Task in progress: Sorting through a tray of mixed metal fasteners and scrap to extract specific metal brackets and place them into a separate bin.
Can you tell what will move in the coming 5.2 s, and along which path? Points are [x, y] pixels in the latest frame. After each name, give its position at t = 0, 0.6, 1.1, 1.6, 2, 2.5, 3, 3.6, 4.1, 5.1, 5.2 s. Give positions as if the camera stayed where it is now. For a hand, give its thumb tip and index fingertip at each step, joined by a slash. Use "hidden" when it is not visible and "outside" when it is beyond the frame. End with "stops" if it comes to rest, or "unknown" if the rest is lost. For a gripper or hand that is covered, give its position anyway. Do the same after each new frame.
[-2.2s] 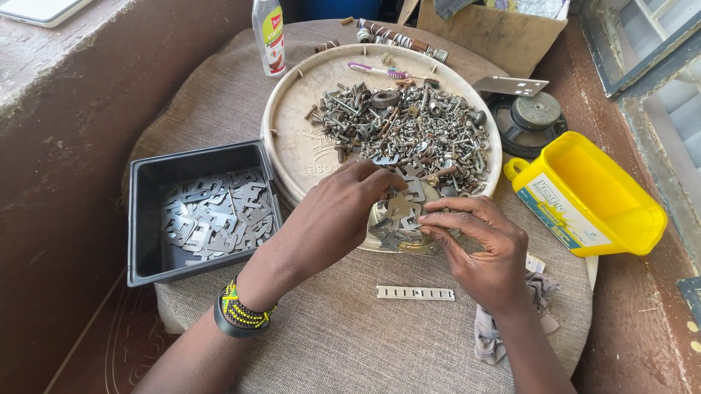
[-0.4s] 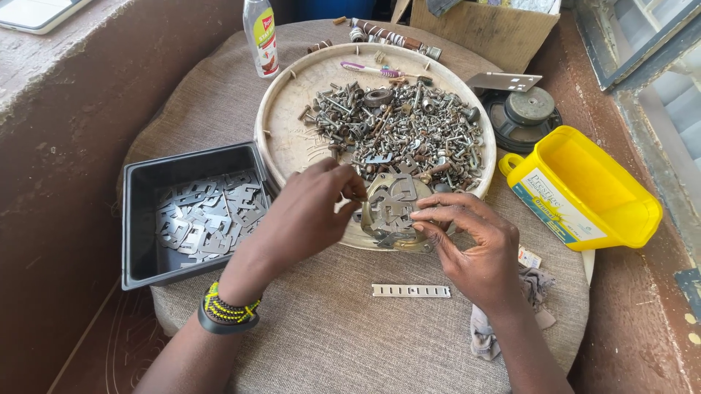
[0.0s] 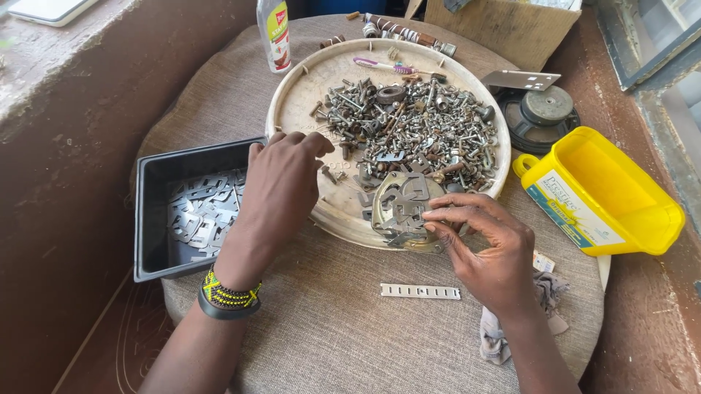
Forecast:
grey notched metal bracket: hidden hidden hidden [405, 206] [389, 181] hidden hidden hidden hidden hidden hidden
left hand: [314, 162]/[329, 155] [379, 178]/[384, 172] [217, 157]/[231, 165] [403, 219]/[396, 195] [375, 181]/[382, 179] [224, 171]/[252, 157] [369, 217]/[393, 210] [348, 216]/[356, 213] [245, 175]/[299, 158] [219, 169]/[272, 129] [276, 187]/[344, 169]
right hand: [430, 218]/[423, 216] [431, 220]/[416, 212] [429, 221]/[417, 207] [426, 223]/[423, 201] [426, 221]/[421, 202] stops

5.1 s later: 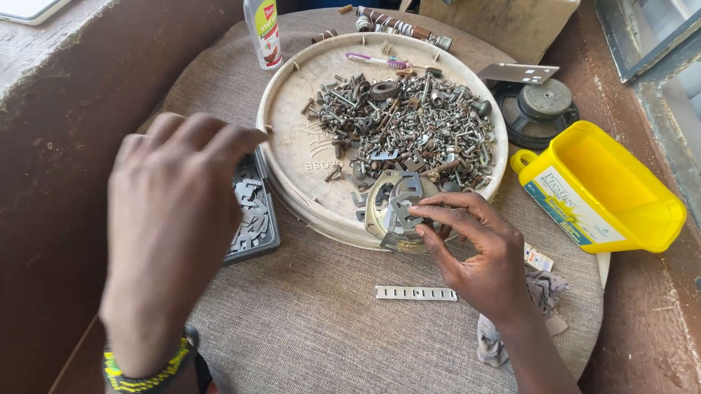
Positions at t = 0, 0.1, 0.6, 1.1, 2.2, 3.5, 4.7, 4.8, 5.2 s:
grey notched metal bracket: hidden hidden [400, 216] [237, 162] hidden hidden hidden hidden hidden
left hand: [203, 175]/[258, 132] [264, 192]/[334, 172] [393, 238]/[401, 202] [244, 177]/[235, 150] [281, 190]/[286, 185] [250, 156]/[258, 158] [377, 172]/[371, 174] [325, 153]/[344, 161] [255, 171]/[281, 144]
right hand: [421, 226]/[414, 208] [421, 224]/[412, 209] [422, 225]/[415, 208] [422, 225]/[414, 211] [420, 224]/[413, 209] [415, 228]/[413, 213] [412, 234]/[419, 202] stops

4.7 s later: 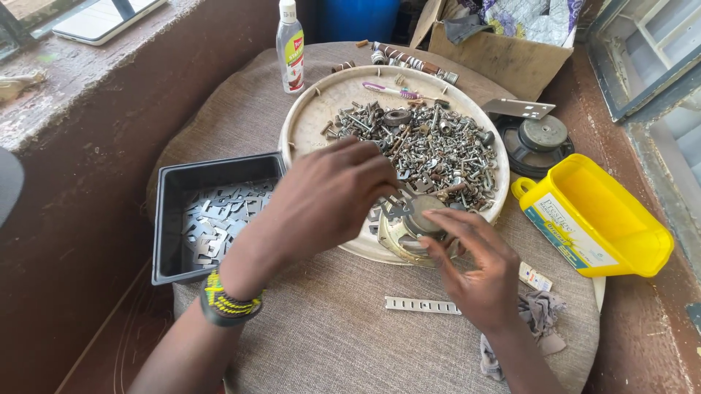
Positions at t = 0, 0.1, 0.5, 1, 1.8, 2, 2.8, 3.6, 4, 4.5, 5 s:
small speaker magnet with brass-coloured frame: [416, 227] [415, 226] [417, 226] [421, 227] [419, 232] [423, 232] [507, 193] [477, 209] [476, 216] [437, 204] [381, 178]
left hand: [396, 186]/[390, 188] [352, 167]/[367, 175] [286, 180]/[310, 158] [392, 214]/[398, 204] [357, 205]/[392, 199] [379, 210]/[415, 200] [387, 168]/[412, 156] [354, 154]/[365, 160] [239, 149]/[275, 137] [430, 211]/[446, 165] [379, 169]/[367, 161]
right hand: [423, 245]/[430, 216] [417, 245]/[420, 216] [420, 242]/[419, 218] [422, 243]/[422, 219] [404, 271]/[424, 208] [401, 265]/[419, 215] [565, 196]/[522, 162] [524, 198]/[471, 186] [506, 198]/[463, 188] [453, 183]/[429, 176] [422, 186]/[399, 174]

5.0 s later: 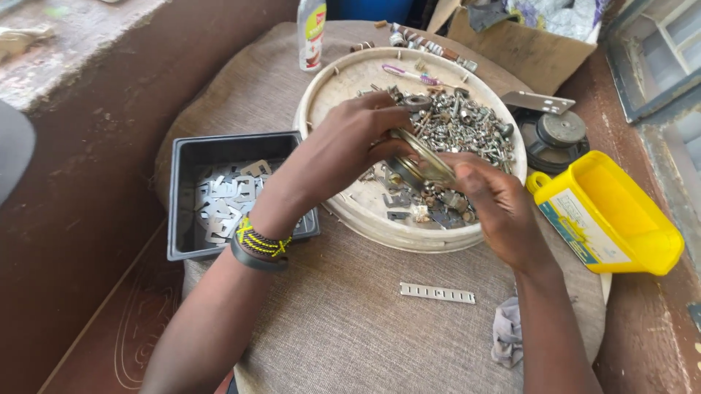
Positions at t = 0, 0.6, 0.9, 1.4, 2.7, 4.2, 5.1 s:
small speaker magnet with brass-coloured frame: [416, 160] [412, 172] [441, 149] [511, 130] [480, 163] [441, 174] [447, 212]
left hand: [417, 150]/[403, 141] [405, 164]/[400, 147] [397, 120]/[399, 100] [382, 195]/[435, 214] [396, 197]/[434, 191] [356, 182]/[363, 174] [411, 160]/[420, 168]
right hand: [461, 170]/[432, 157] [428, 179]/[417, 172] [470, 163]/[456, 153] [550, 150]/[538, 135] [527, 164]/[507, 158] [463, 175]/[453, 164] [496, 219]/[480, 214]

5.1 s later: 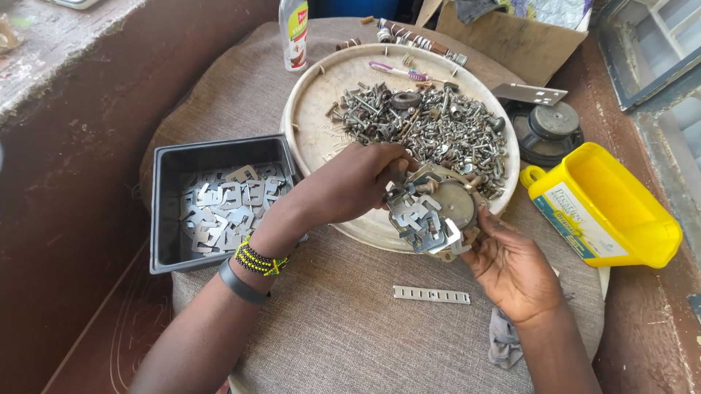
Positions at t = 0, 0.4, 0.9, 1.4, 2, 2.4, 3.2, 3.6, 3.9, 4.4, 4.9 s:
small speaker magnet with brass-coloured frame: [438, 210] [434, 211] [429, 226] [426, 210] [427, 196] [430, 190] [441, 193] [437, 192] [437, 195] [449, 204] [449, 204]
dull E-shaped metal bracket: hidden hidden hidden hidden hidden hidden [403, 185] [367, 160] [261, 177] hidden hidden
left hand: [398, 158]/[409, 166] [388, 168]/[403, 192] [411, 163]/[410, 189] [403, 181]/[404, 183] [412, 166]/[393, 179] [404, 176]/[385, 188] [408, 177]/[395, 181] [363, 141]/[347, 152] [255, 154]/[257, 159] [434, 195]/[429, 184] [455, 224]/[445, 193]
right hand: [488, 215]/[473, 210] [476, 221]/[475, 190] [474, 209]/[463, 201] [454, 186]/[445, 177] [469, 175]/[460, 172] [464, 183]/[458, 191] [467, 177]/[452, 186] [464, 177]/[452, 185] [465, 178]/[452, 186] [452, 207]/[456, 201] [465, 202]/[466, 198]

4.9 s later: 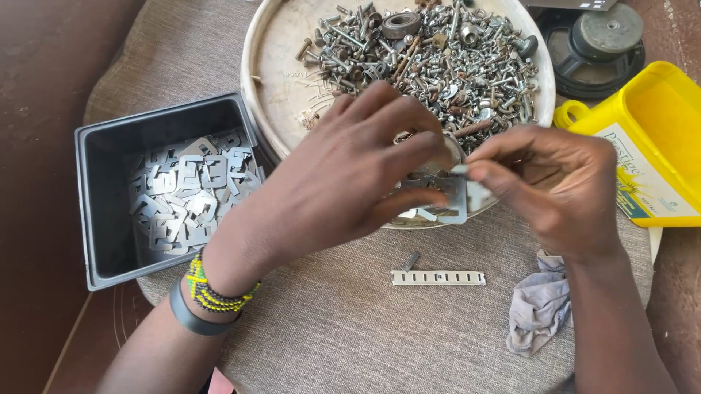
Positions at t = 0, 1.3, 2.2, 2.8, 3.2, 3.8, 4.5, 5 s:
brownish notched metal bracket: hidden [464, 177] [476, 166] [490, 158] [486, 138] [473, 166] [442, 146] hidden
left hand: [454, 215]/[441, 165] [382, 169]/[447, 148] [461, 165]/[448, 172] [486, 181]/[464, 177] [488, 163]/[457, 154] [480, 165]/[501, 135] [446, 127]/[460, 119] [177, 172]/[245, 142]
right hand: [472, 171]/[473, 166] [479, 191]/[468, 153] [482, 162]/[490, 159] [498, 158]/[503, 145] [501, 144]/[494, 128] [483, 156]/[484, 137] [465, 164]/[482, 106] [429, 249]/[436, 217]

